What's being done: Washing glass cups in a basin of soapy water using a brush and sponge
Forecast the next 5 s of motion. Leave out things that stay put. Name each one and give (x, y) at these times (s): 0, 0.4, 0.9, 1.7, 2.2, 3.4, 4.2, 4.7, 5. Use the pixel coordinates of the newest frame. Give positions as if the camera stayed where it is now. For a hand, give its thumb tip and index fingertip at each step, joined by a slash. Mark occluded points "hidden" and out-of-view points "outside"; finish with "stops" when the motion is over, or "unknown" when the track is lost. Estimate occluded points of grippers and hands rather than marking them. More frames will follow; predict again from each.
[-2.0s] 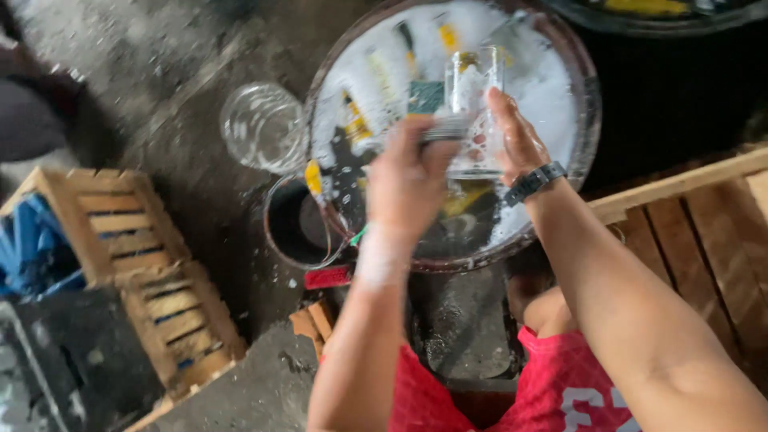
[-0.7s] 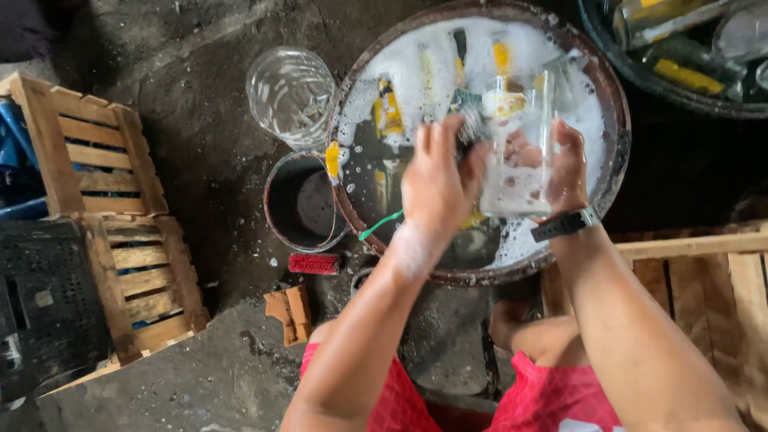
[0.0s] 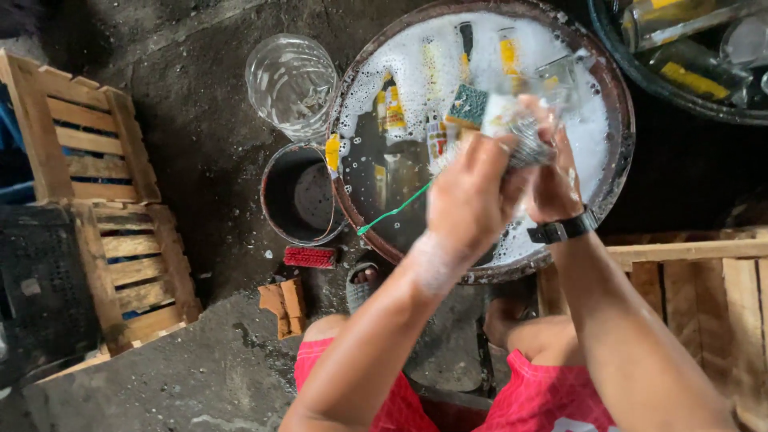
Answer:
clear glass cup: (514, 144) (509, 159) (507, 158) (520, 151) (526, 143) (507, 155) (503, 151) (546, 127) (565, 128)
steel wool scrubber: (526, 142) (483, 121) (481, 122) (521, 161) (446, 172) (486, 141) (490, 135) (402, 159) (422, 135)
left hand: (492, 156)/(486, 138) (503, 152)/(495, 130) (488, 148)/(479, 125) (496, 169)/(498, 147) (456, 192)/(437, 174) (483, 166)/(467, 132) (472, 158)/(457, 132) (411, 169)/(396, 156) (413, 136)/(400, 134)
right hand: (538, 125)/(514, 93) (532, 126)/(521, 96) (534, 126)/(522, 98) (552, 110)/(540, 98) (585, 114)/(503, 117) (482, 180)/(516, 121) (484, 175)/(518, 116) (515, 144)/(582, 95) (526, 147)/(600, 101)

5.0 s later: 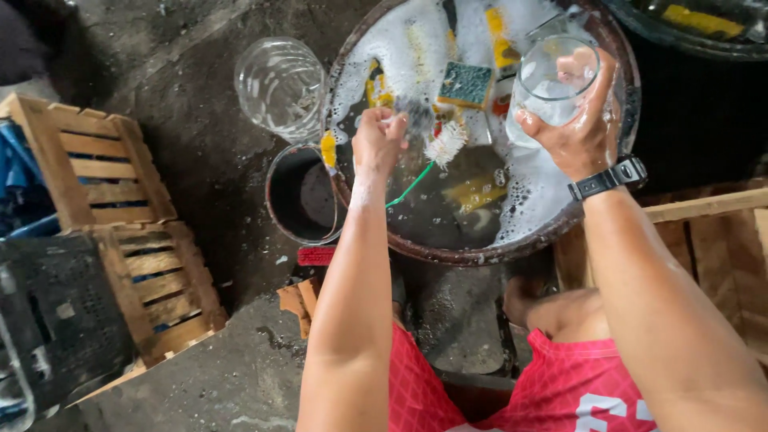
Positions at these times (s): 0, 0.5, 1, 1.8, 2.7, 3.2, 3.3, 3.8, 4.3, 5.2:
clear glass cup: (552, 86) (579, 60) (564, 59) (539, 92) (548, 84) (509, 109) (502, 110) (490, 124) (471, 137) (476, 127)
steel wool scrubber: (412, 116) (417, 89) stops
yellow and green sponge: (464, 86) (464, 86) (452, 29) (557, 76) (545, 75) (502, 100) (496, 103) (489, 119) hidden hidden
green-handled bottle brush: (422, 175) (422, 175) (422, 175) hidden (426, 183) (378, 165) (366, 145) (404, 150) (463, 158) (466, 138)
left hand: (402, 118)/(390, 119) (446, 109)/(448, 103) (446, 47)/(437, 28) (548, 68)/(541, 71) (378, 215)/(375, 219) (321, 184)/(329, 177) (307, 187)/(316, 172) (315, 225)/(328, 201) (438, 181)/(431, 185) (426, 160)/(435, 146)
right hand: (514, 113)/(585, 52) (535, 90)/(616, 22) (530, 94)/(596, 24) (500, 115)/(549, 41) (517, 113)/(584, 42) (491, 141)/(534, 77) (488, 146)/(526, 80) (472, 157)/(506, 93) (465, 171)/(485, 107) (466, 157)/(482, 95)

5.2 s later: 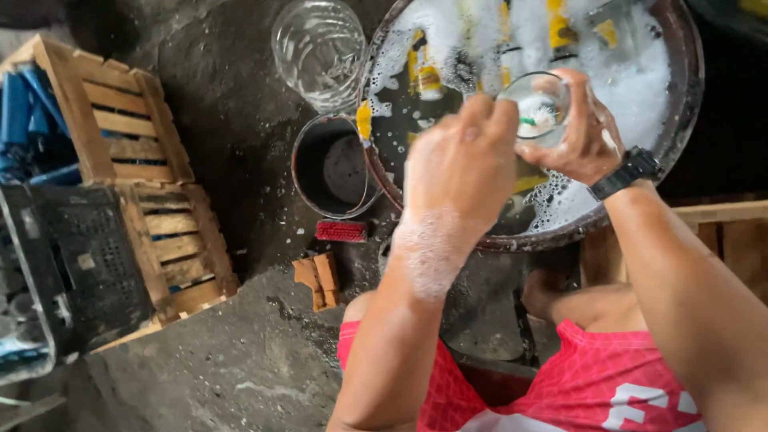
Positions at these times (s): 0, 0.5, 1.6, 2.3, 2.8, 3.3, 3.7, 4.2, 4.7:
clear glass cup: (535, 110) (552, 90) (676, 88) (688, 81) (678, 73) (690, 67) (678, 77) (685, 73) (670, 85)
yellow and green sponge: hidden hidden hidden (706, 48) (690, 41) (693, 28) hidden hidden hidden
green-handled bottle brush: (526, 120) (556, 73) (614, 146) (669, 133) (635, 114) (629, 108) (657, 113) (673, 108) (678, 111)
left hand: (491, 138)/(502, 124) (551, 155)/(494, 54) (621, 209)/(620, 99) (631, 203)/(635, 186) (588, 161)/(596, 155) (589, 166)/(585, 159) (597, 188)/(621, 170) (636, 167)/(659, 149) (642, 179)/(658, 160)
right hand: (519, 142)/(549, 76) (525, 134)/(562, 62) (752, 60)/(668, 55) (753, 41)/(677, 38) (753, 45)/(685, 30) (746, 37)/(691, 24) (729, 48)/(677, 30) (729, 60)/(641, 50) (720, 64)/(631, 54)

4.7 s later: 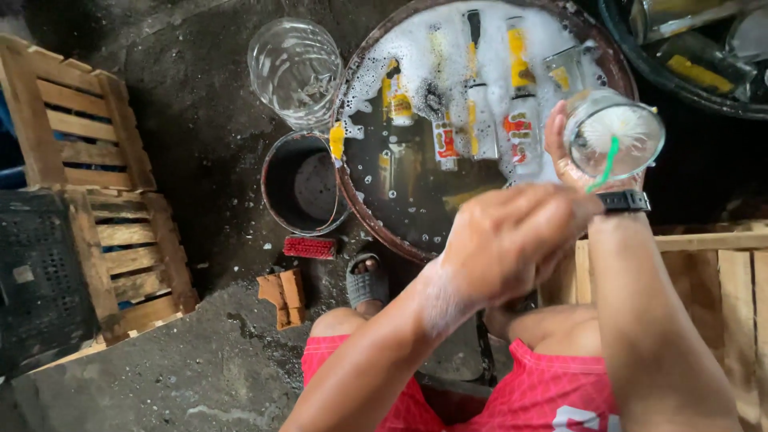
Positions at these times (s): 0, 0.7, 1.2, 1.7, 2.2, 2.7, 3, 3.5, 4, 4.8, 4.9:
clear glass cup: (610, 132) (627, 120) (646, 105) (640, 94) (637, 115) (618, 115) (633, 121) (649, 120) (611, 125) (623, 122) (620, 120)
yellow and green sponge: hidden hidden (662, 63) (648, 66) (640, 82) (619, 80) (633, 90) hidden hidden hidden hidden
green-handled bottle brush: (608, 166) (598, 162) (573, 170) (557, 158) (535, 169) (559, 162) (546, 161) (536, 175) (554, 163) (554, 157) (553, 163)
left hand: (579, 223)/(593, 206) (552, 212)/(554, 203) (518, 219)/(528, 210) (499, 195)/(522, 182) (460, 205)/(479, 191) (520, 217)/(536, 198) (502, 200)/(507, 181) (446, 210)/(495, 185) (508, 208)/(520, 186) (513, 190)/(512, 170) (515, 195)/(510, 181)
right hand: (648, 119)/(577, 101) (676, 94)/(629, 88) (708, 93)/(661, 71) (686, 89)/(625, 66) (691, 96)/(619, 63) (677, 92)/(605, 69) (685, 91)/(612, 68) (707, 91)/(630, 67) (669, 87)/(596, 66) (687, 85)/(609, 64) (684, 88)/(608, 65)

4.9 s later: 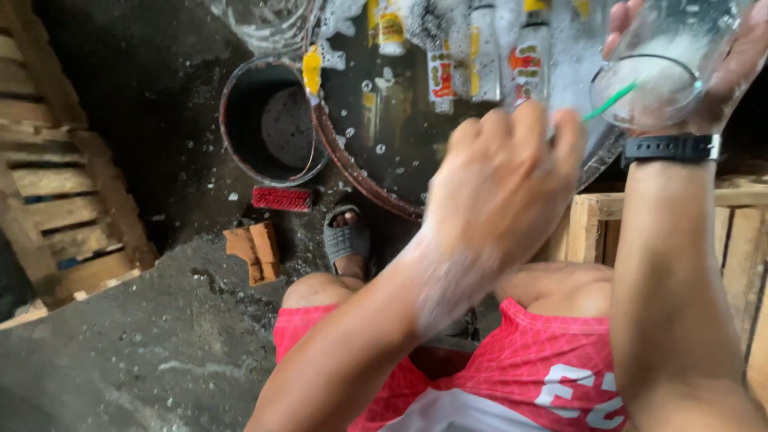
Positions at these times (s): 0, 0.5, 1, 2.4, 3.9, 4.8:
clear glass cup: (672, 54) (691, 45) (697, 60) (687, 50) (700, 55) (684, 52)
green-handled bottle brush: (610, 103) (599, 95) (598, 131) (605, 120) (608, 129) (569, 80)
left hand: (552, 145)/(549, 126) (526, 134)/(532, 118) (533, 169)/(535, 147) (537, 170)/(539, 165) (530, 180)/(542, 170) (480, 132)/(484, 136)
right hand: outside outside outside outside outside (732, 30)/(666, 19)

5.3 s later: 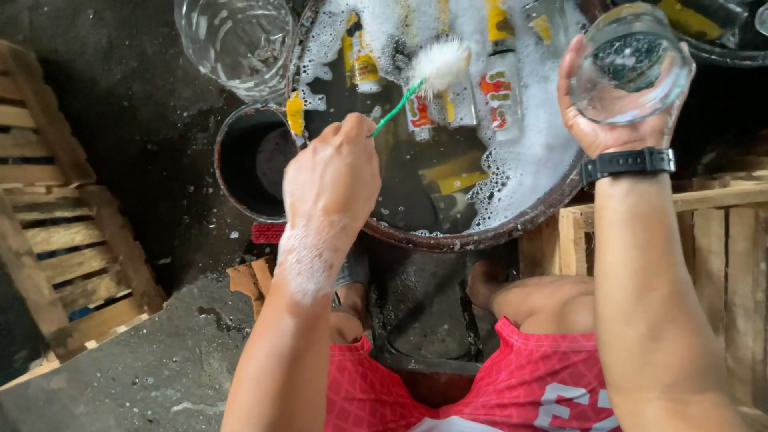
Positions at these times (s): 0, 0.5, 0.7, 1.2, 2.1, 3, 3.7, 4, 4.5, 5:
clear glass cup: (628, 66) (623, 67) (584, 74) (637, 61) (507, 98) (445, 91) (401, 124) (416, 133) (572, 97) (623, 94)
yellow and green sponge: (630, 58) (649, 44) hidden hidden (477, 88) (435, 179) stops
green-handled bottle brush: (402, 103) (544, 119) (543, 103) (502, 124) hidden hidden (479, 94) (479, 94) (479, 94) (483, 111)
left hand: (364, 144)/(369, 139) (464, 182)/(464, 180) (481, 172)/(486, 157) (442, 162)/(441, 162) (535, 146)/(459, 38) (441, 76)/(380, 30) (312, 72)/(409, 81) (339, 70)/(419, 68) (406, 107)/(395, 127) (399, 158)/(396, 161)
right hand: (684, 49)/(592, 38) (708, 33)/(646, 5) (674, 30)/(609, 19) (726, 23)/(650, 22) (458, 129)/(542, 61) (564, 83)/(577, 32) (483, 101)/(481, 82) (497, 90)/(465, 84) (650, 49)/(537, 49) (702, 59)/(584, 65)

